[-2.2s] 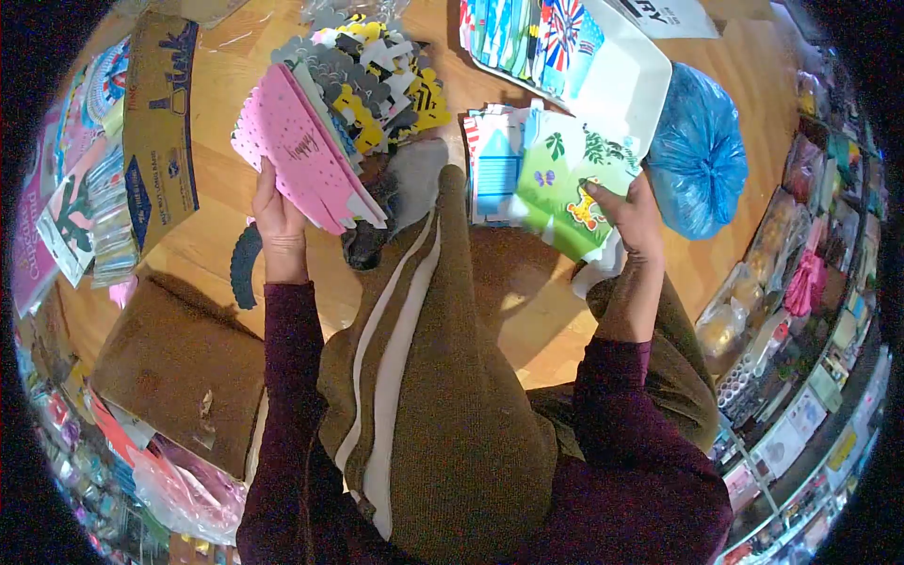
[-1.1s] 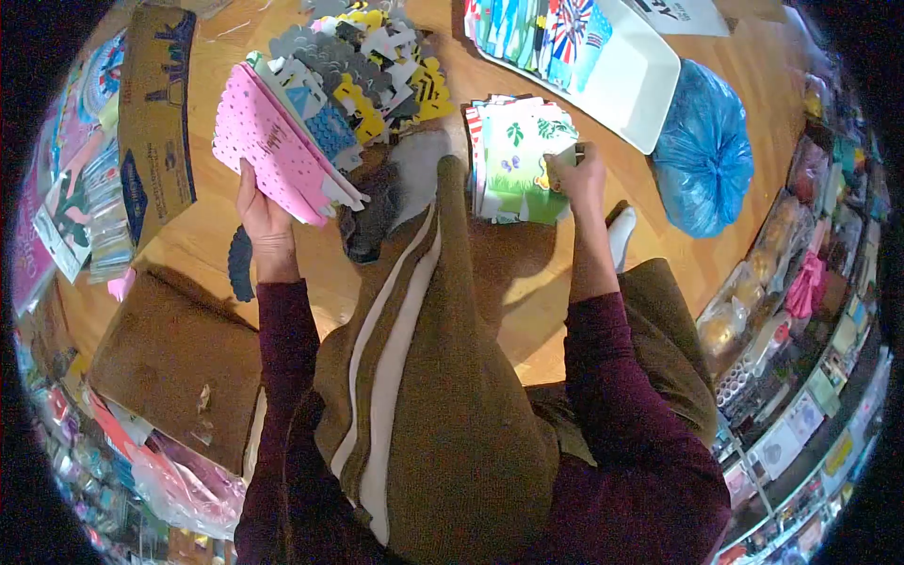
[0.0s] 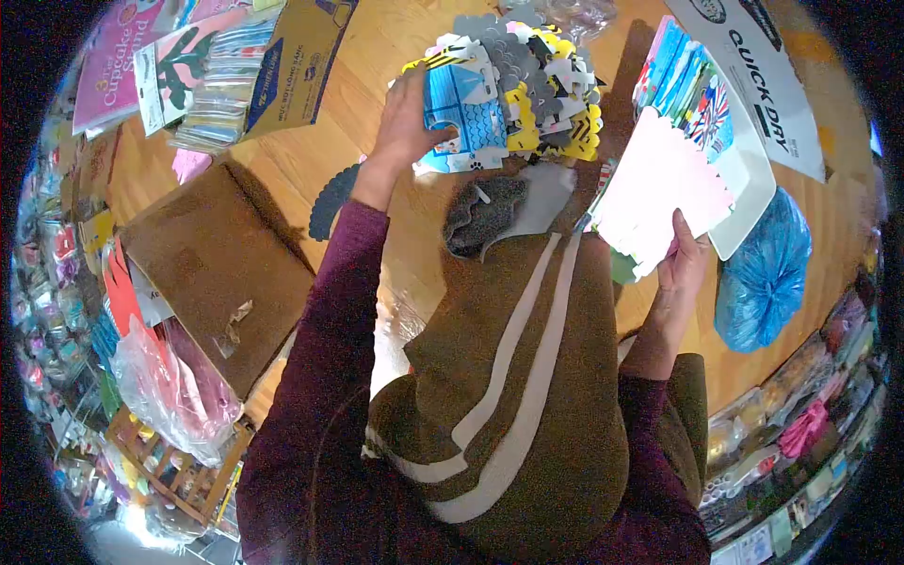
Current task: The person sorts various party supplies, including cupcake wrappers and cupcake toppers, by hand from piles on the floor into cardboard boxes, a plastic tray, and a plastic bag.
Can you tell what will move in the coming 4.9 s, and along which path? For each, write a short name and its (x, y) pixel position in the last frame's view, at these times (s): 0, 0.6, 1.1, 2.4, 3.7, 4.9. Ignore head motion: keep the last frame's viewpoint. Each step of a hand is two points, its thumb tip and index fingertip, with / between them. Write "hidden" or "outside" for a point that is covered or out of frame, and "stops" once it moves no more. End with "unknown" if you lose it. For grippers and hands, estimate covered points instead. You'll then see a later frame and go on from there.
pink dotted stack of flat popcorn boxes: (660, 191) (661, 197) (665, 193) (656, 190) (658, 193) (749, 246)
blue cartoon-print flat boxes: (463, 116) (455, 129) (433, 136) (457, 157) (460, 179) (420, 102)
left hand: (451, 124)/(428, 63) (420, 118)/(407, 84) (379, 116)/(369, 122) (436, 159)/(410, 115) (440, 177)/(432, 148) (394, 117)/(393, 94)
right hand: (677, 214)/(687, 194) (677, 218)/(689, 201) (678, 219)/(691, 202) (673, 214)/(683, 200) (675, 215)/(690, 198) (742, 270)/(740, 244)

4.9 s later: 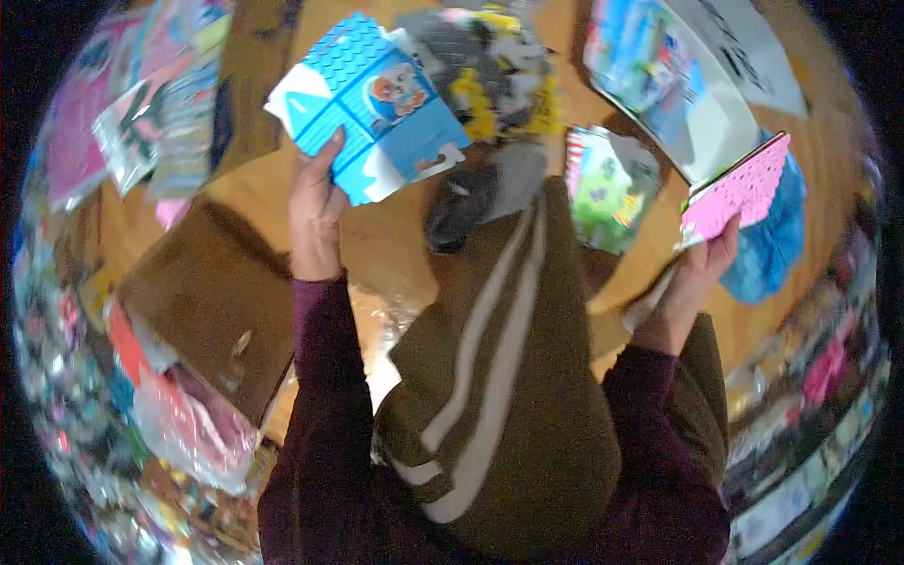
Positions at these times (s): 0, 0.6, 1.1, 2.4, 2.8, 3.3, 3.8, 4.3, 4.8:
pink dotted stack of flat popcorn boxes: (736, 194) (744, 221) (708, 197) (655, 144) (650, 153) stops
blue cartoon-print flat boxes: (367, 110) (613, 189) (614, 196) (579, 212) stops
striped Batman flat boxes: (401, 100) (401, 100) (401, 100) (416, 109) (416, 109) (379, 140) (410, 105) (426, 134) (448, 133)
left hand: (341, 132)/(339, 109) (604, 194)/(602, 189) (577, 192)/(555, 181) (390, 114)/(374, 77) (383, 120)/(366, 89) (347, 166)/(342, 148) (376, 105)/(374, 79) (397, 136)/(392, 109) (412, 137)/(401, 113)
right hand: (732, 219)/(726, 192) (745, 246)/(744, 226) (722, 226)/(719, 206) (675, 171)/(682, 152) (670, 179)/(678, 160) (672, 178)/(677, 161) stops

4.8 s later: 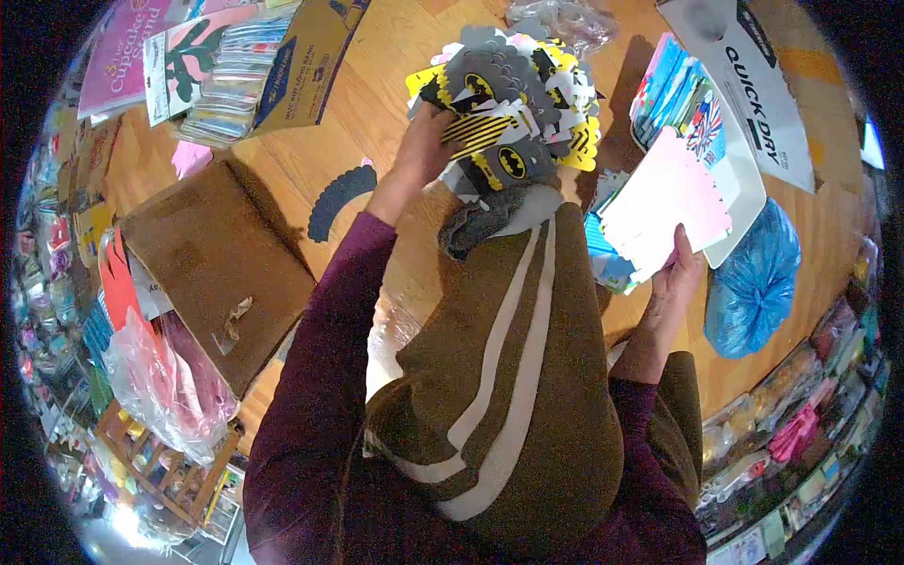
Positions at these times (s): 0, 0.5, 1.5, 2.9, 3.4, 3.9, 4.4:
pink dotted stack of flat popcorn boxes: (665, 202) (664, 201) (741, 242) (673, 242) (671, 194) (650, 181) (653, 189)
striped Batman flat boxes: (497, 148) (381, 136) (632, 206) (617, 247) stops
scalloped Batman flat popcorn boxes: (480, 81) (480, 81) (480, 81) (480, 81) (467, 109) (491, 103) (498, 96)
left hand: (458, 144)/(453, 119) (344, 156)/(343, 113) (599, 191)/(601, 180) (589, 206)/(581, 179) (412, 111)/(388, 87) (456, 100)/(447, 70) (470, 97)/(460, 48)
right hand: (679, 229)/(685, 214) (678, 229)/(686, 215) (747, 272)/(747, 255) (683, 262)/(690, 249) (685, 224)/(694, 208) (665, 206)/(676, 189) (667, 215)/(676, 200)

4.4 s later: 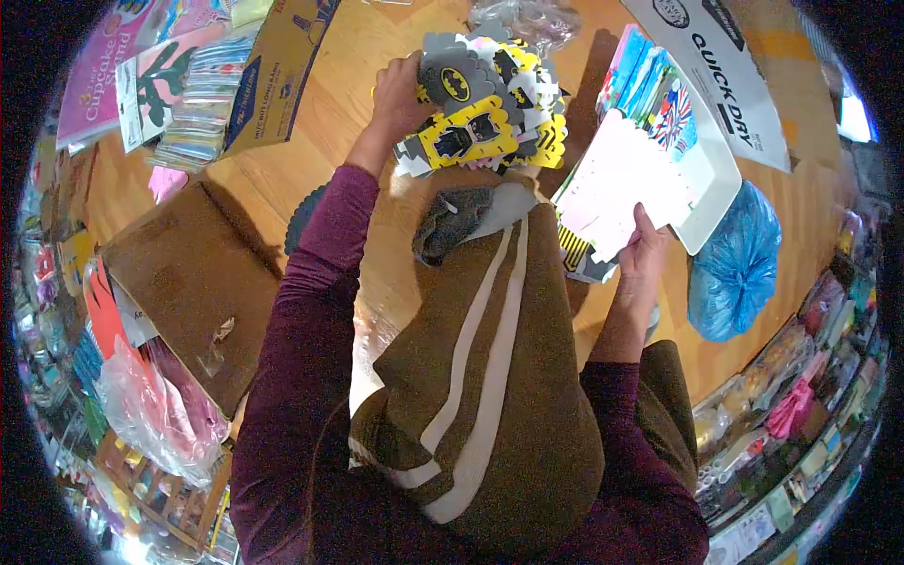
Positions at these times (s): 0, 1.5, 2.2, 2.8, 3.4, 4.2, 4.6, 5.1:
pink dotted stack of flat popcorn boxes: (623, 182) (632, 177) (545, 137) (771, 374) (761, 339) (742, 292) (717, 172) (693, 149)
scalloped Batman flat popcorn boxes: (459, 102) (415, 119) (535, 59) hidden hidden hidden hidden hidden
left hand: (434, 104)/(422, 56) (395, 122)/(385, 101) (507, 101)/(513, 88) (608, 204)/(612, 202) (717, 228)/(704, 229) (719, 271)/(716, 251) (722, 158)/(717, 139) (696, 138)/(687, 116)
right hand: (638, 206)/(648, 190) (647, 204)/(654, 185) (583, 137)/(605, 107) (786, 363)/(796, 341) (664, 310)/(665, 307) (749, 310)/(758, 287) (733, 190)/(727, 178) (689, 162)/(693, 164)

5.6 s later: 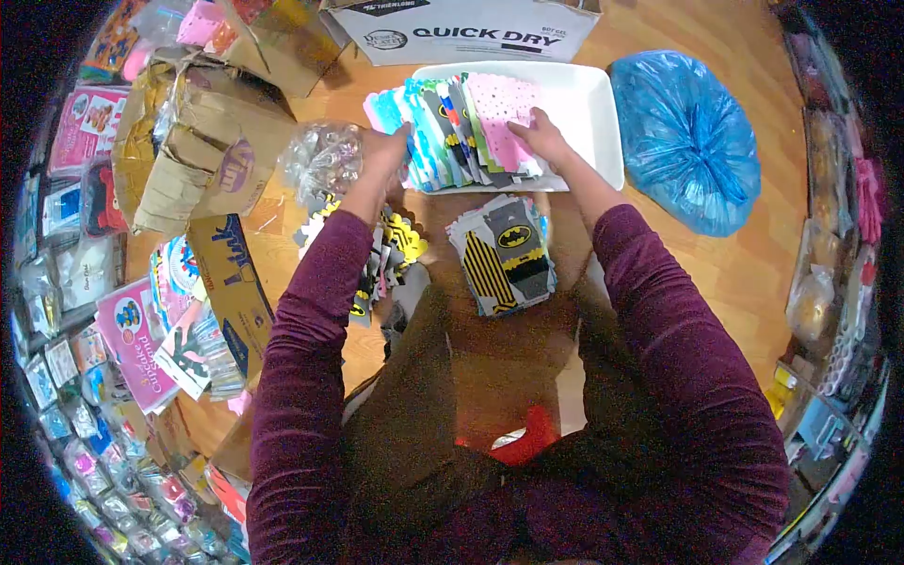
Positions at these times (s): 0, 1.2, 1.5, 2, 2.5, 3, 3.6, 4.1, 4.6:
pink dotted stack of flat popcorn boxes: (501, 120) (536, 119) (538, 119) (521, 115) (469, 118) stops
multicolored stack of flat popcorn boxes: (428, 131) (506, 118) (505, 117) (486, 117) (435, 121) (421, 126) (409, 131) stops
left hand: (409, 123)/(404, 129) (509, 121)/(463, 94) (510, 127)/(465, 99) (502, 144)/(474, 108) (448, 153)/(435, 129) (422, 128)/(399, 134) (370, 132)/(376, 140) (286, 227)/(285, 227) (354, 295)/(305, 257)
right hand: (507, 126)/(531, 111) (512, 92)/(538, 96) (509, 88)/(539, 86) (497, 121)/(526, 104) (447, 157)/(469, 108) (443, 159)/(474, 122) (464, 156)/(486, 134) (497, 148)/(509, 133) (585, 176)/(583, 159)

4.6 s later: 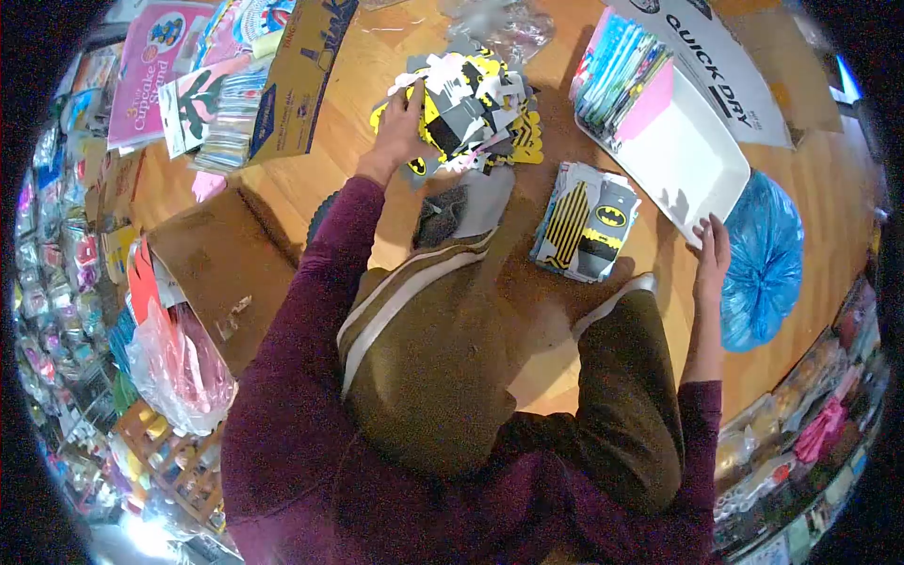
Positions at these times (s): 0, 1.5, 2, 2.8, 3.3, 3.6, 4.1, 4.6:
scalloped Batman flat popcorn boxes: (431, 130) (442, 143) (401, 138) (439, 160) (374, 128) (388, 128) (563, 124) (638, 177)
left hand: (433, 152)/(419, 82) (419, 140)/(419, 110) (375, 136)/(372, 115) (429, 143)/(421, 111) (359, 136)/(348, 113) (381, 132)/(369, 112) (516, 96)/(521, 80) (601, 114)/(625, 138)
right hand: (708, 228)/(709, 215) (695, 253)/(692, 249) (691, 256)/(688, 253) (679, 261)/(675, 259) (679, 264)/(676, 263) (679, 262)/(676, 261) (687, 209)/(672, 200) (660, 205)/(651, 190)

